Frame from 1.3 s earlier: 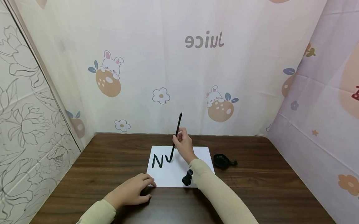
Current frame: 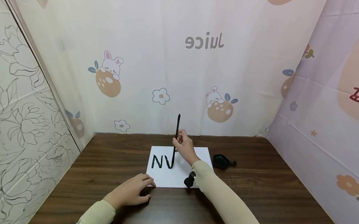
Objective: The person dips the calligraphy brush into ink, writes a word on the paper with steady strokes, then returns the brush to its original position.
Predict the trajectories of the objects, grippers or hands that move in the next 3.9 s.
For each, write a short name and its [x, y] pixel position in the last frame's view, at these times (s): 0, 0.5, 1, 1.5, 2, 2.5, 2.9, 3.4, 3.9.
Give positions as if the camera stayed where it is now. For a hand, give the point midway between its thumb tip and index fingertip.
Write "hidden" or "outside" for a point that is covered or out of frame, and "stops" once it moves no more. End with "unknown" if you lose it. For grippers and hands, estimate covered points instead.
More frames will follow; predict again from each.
black calligraphy brush: [176, 140] [178, 139] [179, 139] [179, 139] [179, 138] [180, 137] [182, 136] [185, 134] [188, 134]
right hand: [179, 138] [181, 137] [182, 137] [182, 137] [183, 136] [185, 134] [186, 134] [189, 133] [192, 132]

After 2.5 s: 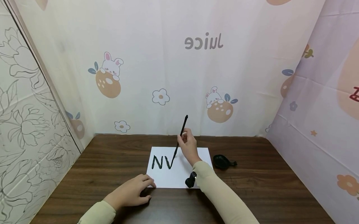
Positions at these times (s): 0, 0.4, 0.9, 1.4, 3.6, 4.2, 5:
black calligraphy brush: [180, 138] [182, 137] [184, 134] [188, 134] [186, 137] [186, 139] [186, 140]
right hand: [185, 135] [186, 134] [189, 133] [192, 133] [190, 136] [190, 137] [189, 139]

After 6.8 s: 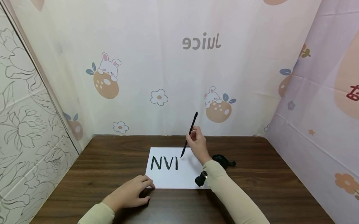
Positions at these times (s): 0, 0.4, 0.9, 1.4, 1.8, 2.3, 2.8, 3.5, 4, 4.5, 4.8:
black calligraphy brush: [189, 135] [190, 134] [190, 136] [189, 137] [189, 137] [188, 139] [188, 141] [187, 143] [188, 141] [192, 137] [194, 136]
right hand: [193, 133] [195, 134] [195, 134] [194, 135] [193, 136] [192, 138] [192, 139] [190, 141] [192, 140] [196, 135] [199, 134]

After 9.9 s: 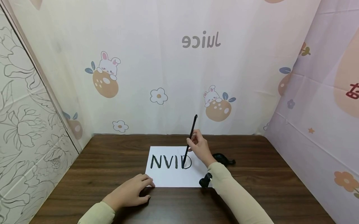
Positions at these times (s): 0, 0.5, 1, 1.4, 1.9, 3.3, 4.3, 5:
black calligraphy brush: [190, 141] [191, 138] [196, 135] [202, 133] [204, 134] [203, 136] [203, 139] [202, 141]
right hand: [194, 138] [195, 135] [201, 133] [206, 132] [209, 133] [208, 136] [208, 138] [206, 140]

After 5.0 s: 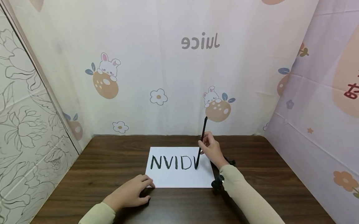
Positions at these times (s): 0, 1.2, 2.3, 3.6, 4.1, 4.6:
black calligraphy brush: [201, 142] [206, 138] [211, 135] [208, 138] stops
right hand: [206, 140] [211, 136] [215, 134] [213, 138] stops

